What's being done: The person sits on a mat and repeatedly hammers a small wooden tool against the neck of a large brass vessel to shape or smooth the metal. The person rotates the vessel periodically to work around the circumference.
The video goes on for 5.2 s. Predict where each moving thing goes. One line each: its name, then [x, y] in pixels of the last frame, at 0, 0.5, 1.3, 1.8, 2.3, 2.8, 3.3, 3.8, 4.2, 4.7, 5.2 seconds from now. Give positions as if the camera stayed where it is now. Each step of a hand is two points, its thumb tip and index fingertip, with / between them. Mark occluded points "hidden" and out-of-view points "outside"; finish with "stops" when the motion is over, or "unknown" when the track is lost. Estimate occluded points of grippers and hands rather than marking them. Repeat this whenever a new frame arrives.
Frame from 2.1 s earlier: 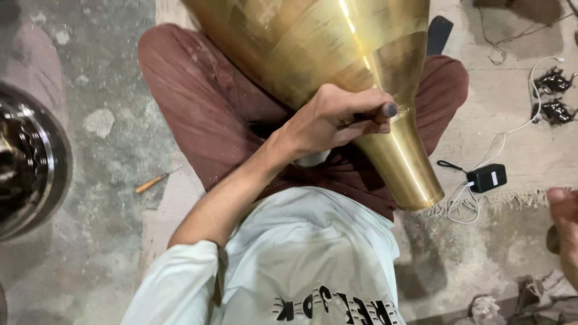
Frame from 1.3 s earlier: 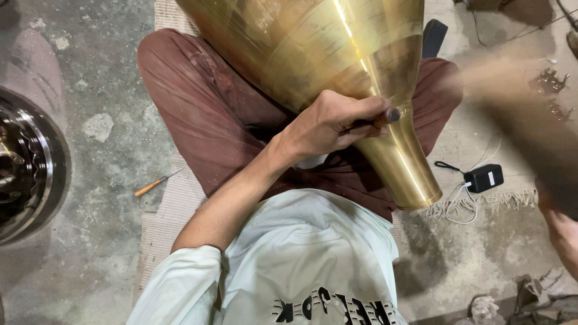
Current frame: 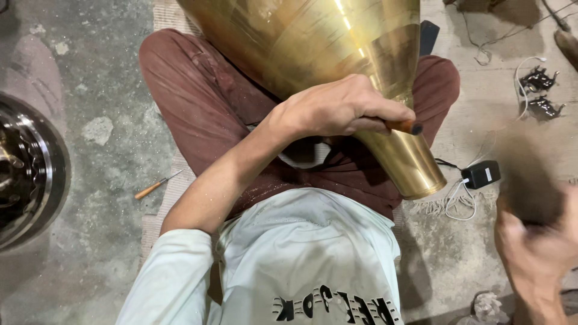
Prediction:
large brass vessel: [323, 43] [323, 43] [323, 43] [323, 43] [323, 43] [316, 6] [276, 23] outside [274, 3] outside outside
small chisel with orange wooden handle: [405, 125] [392, 111] [390, 111] [383, 107] [339, 99] outside hidden hidden hidden hidden hidden
long dark wooden beating stick: [528, 176] [480, 160] [539, 126] [536, 114] [513, 131] [432, 169] hidden hidden hidden hidden hidden
left hand: [387, 130]/[412, 119] [383, 124]/[405, 107] [381, 124]/[396, 102] [381, 122]/[386, 95] [359, 98]/[361, 90] outside outside outside outside outside outside
right hand: [506, 194]/[516, 195] [500, 202]/[525, 207] [516, 182]/[543, 185] [513, 177]/[543, 179] [510, 181]/[539, 184] [415, 198]/[432, 187] [452, 93]/[461, 89] outside [385, 27]/[343, 36] outside/[381, 3] outside

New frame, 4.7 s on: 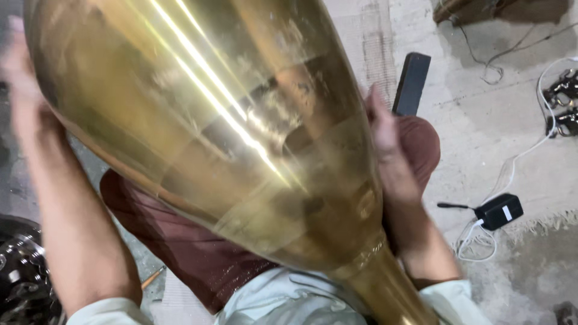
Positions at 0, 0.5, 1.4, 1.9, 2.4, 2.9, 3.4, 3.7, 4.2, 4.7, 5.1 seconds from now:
large brass vessel: [221, 126] [210, 121] [265, 164] stops
small chisel with orange wooden handle: hidden hidden [333, 204] [397, 220] [406, 223] [404, 224] [405, 230] [405, 233] [408, 245] [405, 243] [407, 235]
long dark wooden beating stick: hidden hidden [399, 288] [398, 258] [470, 246] [528, 289] [462, 240] [469, 246] [436, 242] [427, 241] [509, 269]
left hand: [52, 33]/[68, 40] [66, 22]/[83, 31] [348, 238]/[345, 206] [392, 249]/[404, 195] [393, 250]/[420, 205] [388, 248]/[412, 208] [385, 244]/[415, 217] [385, 249]/[418, 220] [390, 265]/[419, 237] [391, 263]/[411, 234] [391, 253]/[419, 220]
right hand: [385, 93]/[340, 89] [369, 104]/[334, 74] [409, 232]/[420, 220] [391, 249]/[395, 238] [418, 275]/[420, 268] [452, 277]/[461, 265] [441, 258]/[457, 254] [434, 261]/[452, 255] [427, 267]/[443, 263] [422, 269]/[436, 258] [445, 269]/[453, 261]

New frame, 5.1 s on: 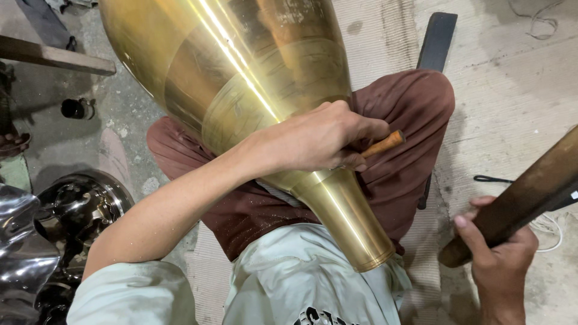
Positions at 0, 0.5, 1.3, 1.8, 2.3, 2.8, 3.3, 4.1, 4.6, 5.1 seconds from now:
small chisel with orange wooden handle: [381, 145] [376, 143] [375, 138] [378, 146] [378, 160] [375, 150] [373, 154] [364, 146] [364, 155] [365, 167]
long dark wooden beating stick: [519, 200] [516, 169] [540, 151] [534, 181] [518, 230] [512, 183] [526, 182] [454, 171] [503, 182] [482, 196]
left hand: [365, 165]/[394, 130] [368, 166]/[386, 127] [361, 159]/[379, 128] [363, 168]/[383, 136] [358, 177]/[387, 151] [362, 175]/[381, 139] [360, 179]/[372, 151] [354, 169]/[360, 142] [355, 178]/[374, 144] [351, 186]/[371, 157]
right hand: [455, 218]/[467, 211] [477, 207]/[500, 195] [466, 204]/[488, 191] [478, 218]/[493, 208] [461, 224]/[482, 209] [476, 228]/[499, 227] [488, 220]/[504, 207] [491, 223]/[502, 200] [493, 217]/[513, 205] [483, 222]/[501, 212]

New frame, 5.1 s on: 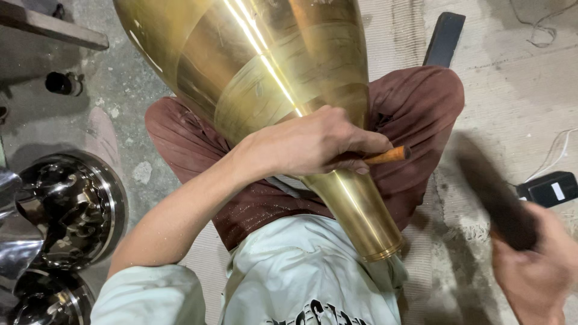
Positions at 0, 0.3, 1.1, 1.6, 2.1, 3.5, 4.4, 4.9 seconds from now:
small chisel with orange wooden handle: [387, 156] [387, 147] [379, 138] [379, 140] [383, 153] [371, 145] [372, 164] [376, 170]
long dark wooden beating stick: [492, 191] [486, 191] [562, 213] [565, 166] [552, 221] outside [556, 244] [555, 256]
left hand: [372, 175]/[392, 147] [373, 169]/[376, 147] [369, 162]/[364, 138] [366, 159]/[375, 135] [368, 170]/[383, 147] [362, 172]/[371, 135] [359, 176]/[383, 154] [357, 171]/[385, 155]
right hand: [486, 218]/[504, 209] [489, 226]/[508, 212] [524, 211]/[548, 197] [516, 212]/[527, 219] [512, 222]/[538, 217] [537, 223]/[563, 211] [510, 231]/[543, 226] [507, 236]/[526, 229]

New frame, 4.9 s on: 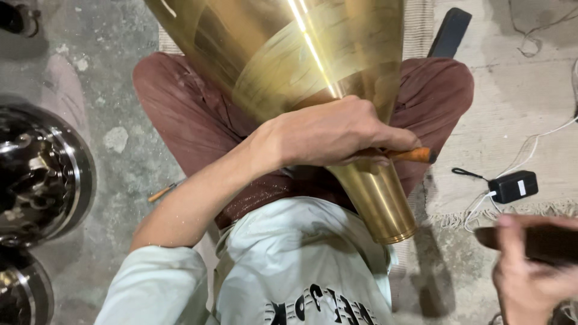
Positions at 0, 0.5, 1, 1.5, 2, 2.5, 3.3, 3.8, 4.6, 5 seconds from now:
small chisel with orange wooden handle: [409, 155] [403, 144] [398, 136] [401, 156] [401, 164] [396, 152] [383, 144] [361, 111] [290, 92] [327, 94]
long dark wooden beating stick: [546, 244] [495, 183] [493, 171] [563, 249] [551, 263] [534, 228] [524, 192] [572, 263] [526, 151] [471, 125]
left hand: [389, 155]/[420, 141] [392, 160]/[407, 137] [390, 159]/[391, 136] [377, 156]/[413, 146] [373, 153]/[410, 152] [380, 160]/[398, 144] [374, 166]/[388, 141] [365, 131]/[373, 105] [307, 120]/[302, 96] [339, 118]/[339, 85]
right hand: [504, 225]/[523, 219] [515, 223]/[540, 216] [527, 226]/[550, 217] [519, 238]/[535, 232] [500, 241]/[521, 234] [522, 244]/[543, 238] [541, 240]/[560, 232] [530, 244]/[557, 241] [430, 163]/[451, 157] [411, 153]/[429, 144]

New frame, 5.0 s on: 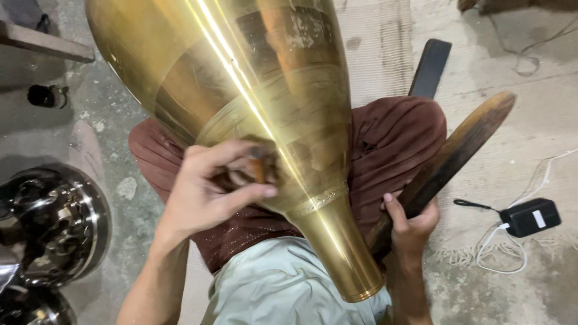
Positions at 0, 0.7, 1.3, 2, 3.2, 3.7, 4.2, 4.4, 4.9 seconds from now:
small chisel with orange wooden handle: [257, 168] [356, 207] [348, 230] [348, 220] [337, 230] [330, 238] [314, 210] [316, 209] [325, 221]
long dark wooden beating stick: [447, 164] [481, 215] [496, 294] [511, 276] [502, 315] [501, 304] [486, 225] [515, 257] [503, 287]
left hand: [272, 188]/[268, 160] [345, 225]/[356, 208] [329, 246]/[343, 225] [327, 238]/[339, 213] [320, 241]/[327, 219] [317, 249]/[322, 233] [308, 226]/[319, 194] [313, 224]/[324, 193] [314, 230]/[335, 213]
right hand: [390, 195]/[407, 185] [394, 240]/[405, 239] [423, 250]/[433, 259] [433, 265]/[443, 276] [428, 274]/[442, 288] [422, 264]/[439, 273] [418, 275]/[429, 277] [449, 270]/[463, 275] [450, 262]/[470, 264]

